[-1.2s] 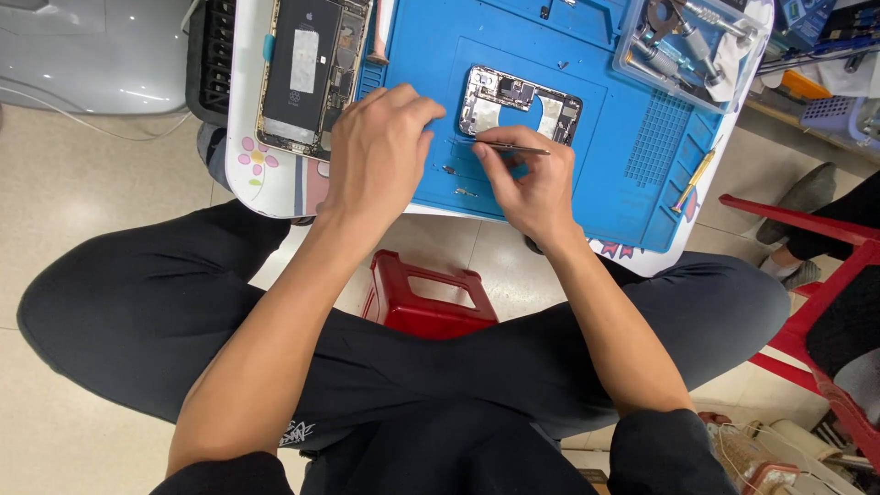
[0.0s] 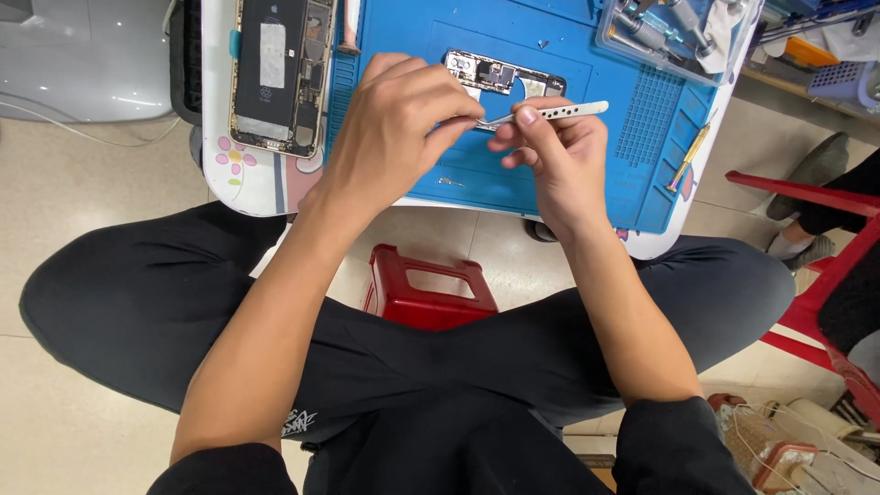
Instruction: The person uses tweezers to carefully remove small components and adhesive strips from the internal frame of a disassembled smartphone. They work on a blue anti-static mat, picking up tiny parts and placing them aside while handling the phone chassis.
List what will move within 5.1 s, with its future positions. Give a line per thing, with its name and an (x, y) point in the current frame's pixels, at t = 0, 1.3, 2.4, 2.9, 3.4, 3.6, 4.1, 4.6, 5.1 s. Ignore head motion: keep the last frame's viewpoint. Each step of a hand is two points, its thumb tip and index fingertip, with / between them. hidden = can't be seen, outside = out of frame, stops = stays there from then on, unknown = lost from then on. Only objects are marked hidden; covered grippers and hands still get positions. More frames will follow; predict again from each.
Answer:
curved metal tweezers: (547, 113) (626, 224) (621, 220) (609, 155) (590, 154) stops
tiny metal phone component: (478, 124) (603, 151) (593, 151) (565, 134) (545, 136) stops
left hand: (475, 118)/(476, 118) (593, 152)/(602, 153) (587, 151)/(597, 150) (536, 135)/(545, 112) (533, 130)/(539, 122) (534, 128)/(540, 126) (532, 130)/(537, 128) stops
right hand: (521, 110)/(511, 114) (621, 186)/(619, 194) (610, 180)/(605, 191) (597, 144)/(590, 141) (578, 144)/(570, 141) stops

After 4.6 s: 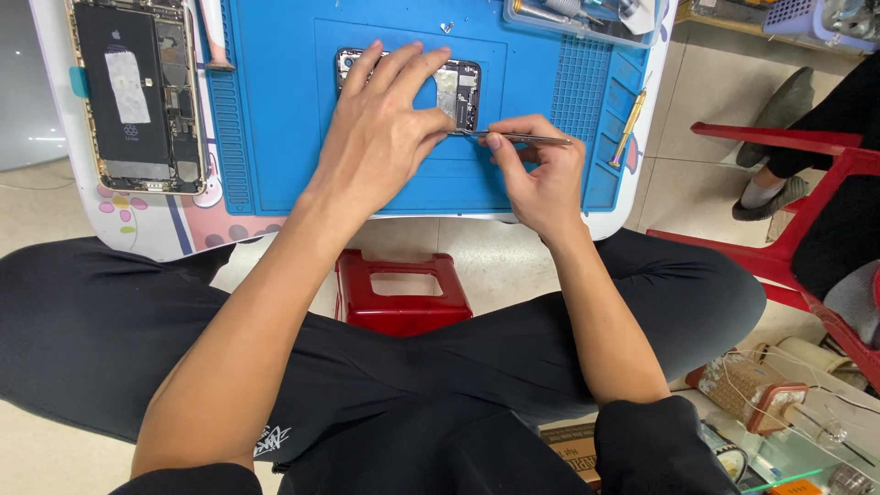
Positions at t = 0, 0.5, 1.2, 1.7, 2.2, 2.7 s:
curved metal tweezers: (521, 138) (521, 137) (507, 172) stops
right hand: (494, 133)/(489, 129) (497, 133)/(493, 129) (535, 166)/(505, 159) outside outside (585, 14)/outside

